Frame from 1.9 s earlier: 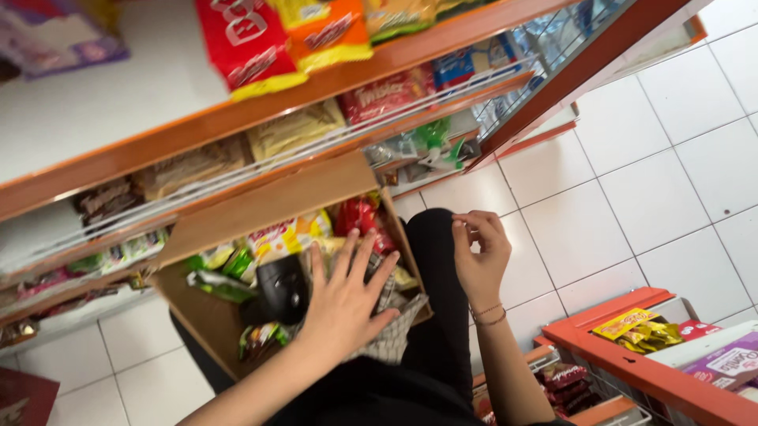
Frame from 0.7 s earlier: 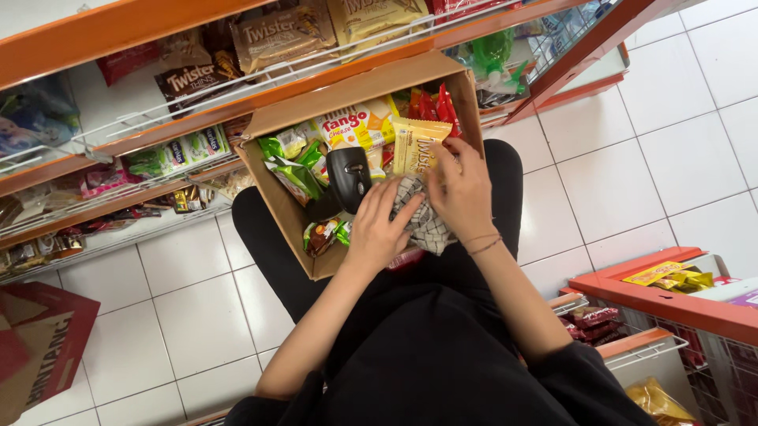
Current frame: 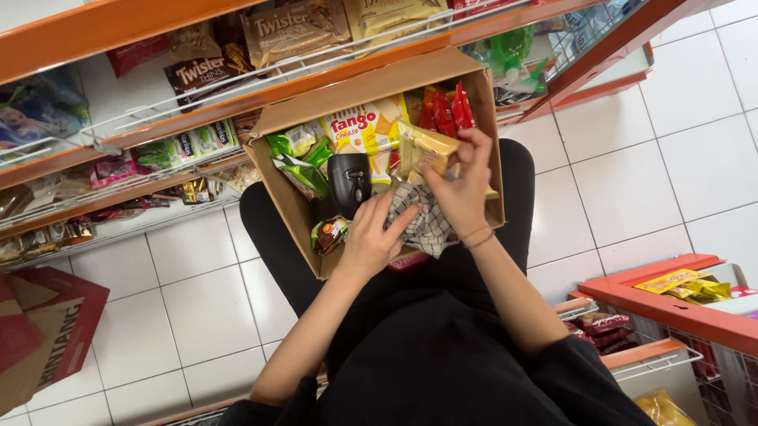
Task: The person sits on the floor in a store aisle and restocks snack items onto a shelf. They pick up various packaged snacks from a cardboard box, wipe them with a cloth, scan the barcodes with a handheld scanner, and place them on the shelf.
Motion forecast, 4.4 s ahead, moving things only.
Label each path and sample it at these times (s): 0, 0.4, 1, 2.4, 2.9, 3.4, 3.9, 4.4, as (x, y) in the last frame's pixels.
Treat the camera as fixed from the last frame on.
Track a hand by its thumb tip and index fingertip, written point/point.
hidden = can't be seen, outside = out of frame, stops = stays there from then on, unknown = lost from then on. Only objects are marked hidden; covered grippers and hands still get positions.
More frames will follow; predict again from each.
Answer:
yellow Twister snack pack: (428, 154) (559, 153) (501, 181) (451, 162) (463, 162) (461, 171) (413, 155) (406, 187)
black handheld barcode scanner: (349, 183) (349, 183) (349, 183) (433, 243) (346, 170) (313, 156) stops
checkered cloth: (424, 218) (426, 172) (393, 181) stops
left hand: (396, 232)/(416, 204) (402, 186)/(389, 149) (404, 223)/(385, 183) (407, 272)/(404, 228) (360, 209)/(334, 181) (372, 207)/(305, 178) (387, 206)/(368, 194) (356, 173)/(332, 146)
right hand: (423, 164)/(457, 134) (549, 158)/(580, 141) (526, 182)/(474, 163) (470, 161)/(431, 151) (483, 171)/(449, 140) (443, 190)/(465, 121) (418, 194)/(449, 127) (444, 179)/(446, 137)

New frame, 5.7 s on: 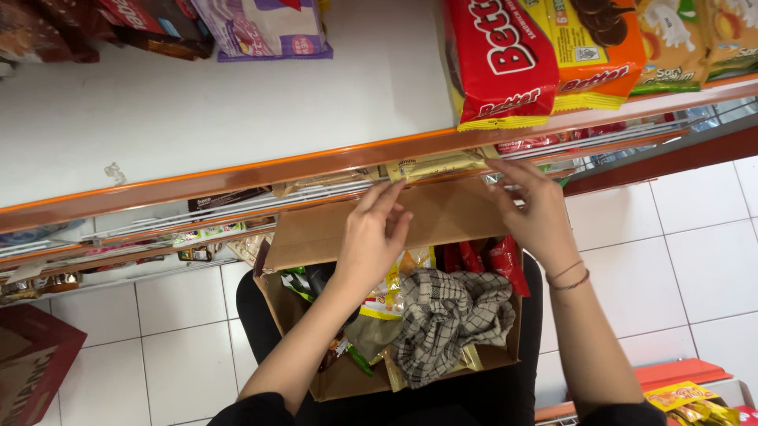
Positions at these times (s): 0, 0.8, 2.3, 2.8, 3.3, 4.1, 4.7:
red Twister snack pack: (509, 265) (509, 265) (560, 326) (534, 359) (456, 377) (472, 361) (426, 406)
checkered cloth: (450, 319) (450, 319) (491, 416) outside stops
olive green cloth: (374, 334) (374, 334) (374, 334) (387, 352) (397, 387) outside (408, 413)
left hand: (406, 214)/(405, 181) (428, 238)/(418, 195) (447, 367)/(455, 353) (381, 374)/(382, 349) outside/(391, 407) outside outside/(406, 360)
right hand: (493, 187)/(488, 158) (524, 188)/(519, 158) (541, 319)/(564, 303) (580, 362)/(543, 324) (480, 388)/(451, 351) (500, 378)/(457, 339) (439, 410)/(430, 363)

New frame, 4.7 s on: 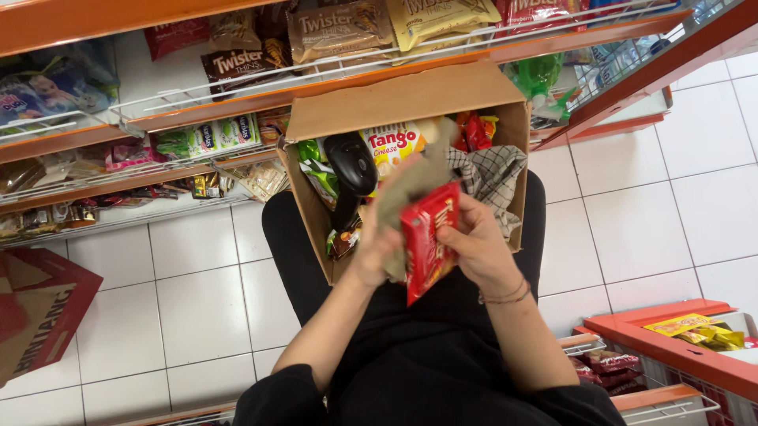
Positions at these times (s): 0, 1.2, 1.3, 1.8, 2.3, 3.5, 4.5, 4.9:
red Twister snack pack: (430, 239) (566, 213) (567, 210) (530, 216) (518, 191) (532, 193) (479, 208) (448, 203)
checkered cloth: (488, 183) (488, 183) (501, 176) (566, 170) (522, 193) (506, 201) (497, 179) (460, 206)
olive green cloth: (412, 189) (396, 155) stops
left hand: (390, 227)/(410, 161) (476, 220)/(471, 157) (479, 228)/(501, 177) (528, 233)/(552, 179) (499, 249)/(525, 226) (498, 236)/(535, 218) (464, 212)/(447, 162) (388, 217)/(372, 178)
right hand: (442, 222)/(433, 191) (588, 212)/(561, 180) (585, 212)/(565, 182) (539, 210)/(516, 183) (544, 194)/(496, 180) (562, 195)/(525, 176) (474, 240)/(528, 176) (491, 216)/(484, 192)

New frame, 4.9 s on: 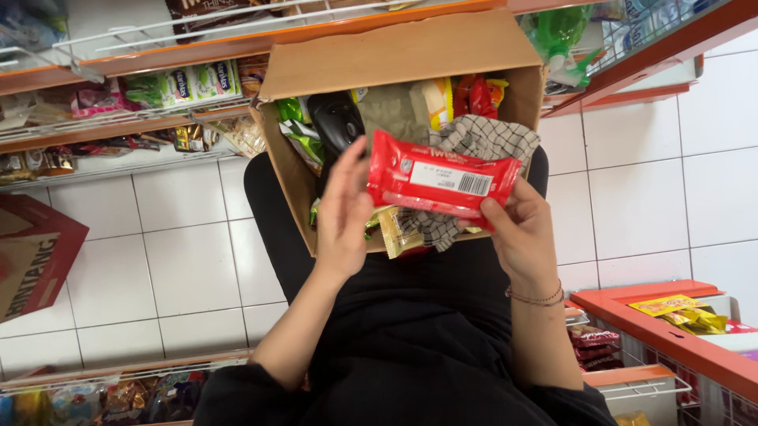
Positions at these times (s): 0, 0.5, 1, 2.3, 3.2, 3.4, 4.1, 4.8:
red Twister snack pack: (442, 180) (455, 160) (464, 148) (467, 152) (460, 184) (474, 169) (589, 108) outside
black handheld barcode scanner: (336, 124) (336, 133) (375, 205) (333, 145) (328, 139) stops
left hand: (374, 191)/(359, 148) (346, 173)/(319, 147) (391, 246)/(368, 220) (358, 191)/(314, 152) (409, 194)/(407, 165) (445, 186)/(406, 104) (556, 116)/(523, 57) outside
right hand: (487, 197)/(482, 171) (485, 184)/(484, 160) (490, 178)/(490, 154) (490, 185)/(494, 162) (517, 205)/(573, 155) (525, 198)/(563, 149) (624, 117)/(670, 92) outside

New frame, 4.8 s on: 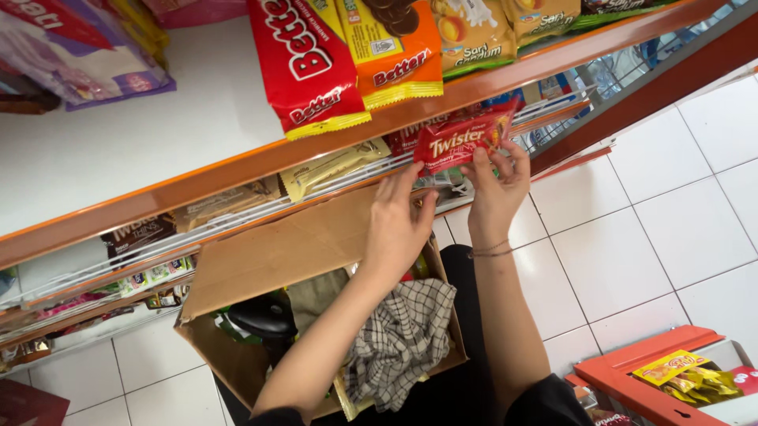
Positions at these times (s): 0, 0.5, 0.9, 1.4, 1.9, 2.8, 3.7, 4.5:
red Twister snack pack: (464, 140) (443, 135) (436, 137) (436, 139) (440, 130) stops
red Twister snack pack: hidden hidden hidden hidden hidden (400, 295) (410, 373) (425, 323)
checkered cloth: (400, 341) (400, 341) (400, 341) (400, 341) (400, 341) (378, 359) (386, 350) (386, 350)
left hand: (435, 192)/(420, 162) (447, 195)/(406, 140) (444, 197)/(406, 146) (442, 197)/(411, 149) (436, 289)/(429, 251) (352, 385)/(357, 362) (386, 387)/(360, 338) (381, 342)/(354, 327)
right hand: (480, 150)/(498, 141) (468, 138)/(484, 117) (464, 134)/(477, 115) (465, 146)/(481, 133) (472, 233)/(479, 220) (405, 319)/(417, 295) (406, 383)/(401, 383) (477, 315)/(482, 311)

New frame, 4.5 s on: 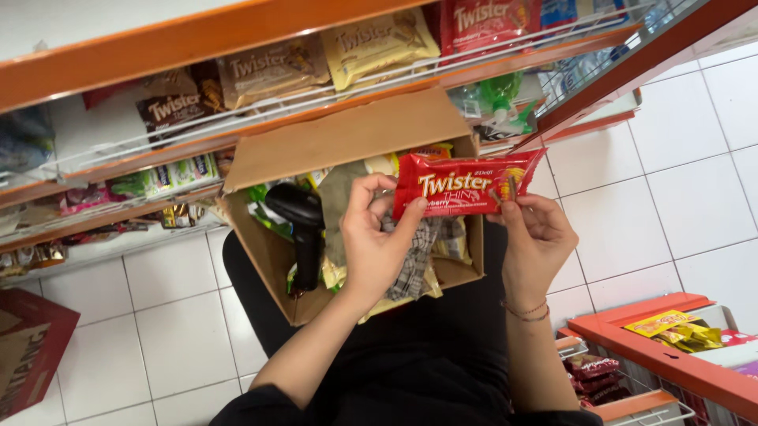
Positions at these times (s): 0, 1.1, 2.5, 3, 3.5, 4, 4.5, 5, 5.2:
red Twister snack pack: (467, 183) (497, 34) (488, 43) (487, 28) (487, 28) (487, 28) hidden hidden hidden
checkered cloth: (412, 254) (412, 254) (412, 254) (412, 254) (412, 254) (399, 254) (361, 259) (320, 247) (339, 248)
yellow and white Tango wafer pack: (377, 167) (377, 167) (377, 167) (377, 167) (377, 167) (377, 167) (377, 167) (380, 196) (377, 193)
left hand: (421, 202)/(395, 187) (479, 87)/(456, 36) (479, 91)/(449, 41) (477, 83)/(466, 56) (462, 199)/(459, 163) (375, 273)/(392, 243) (330, 284)/(333, 260) (292, 283)/(279, 259) (312, 284)/(303, 263)
right hand: (510, 201)/(516, 198) (519, 41)/(536, 21) (505, 35)/(528, 20) (508, 53)/(532, 30) (497, 148)/(510, 128) (442, 234)/(449, 216) (409, 239)/(417, 220) (402, 216)/(432, 193) (407, 204)/(419, 194)

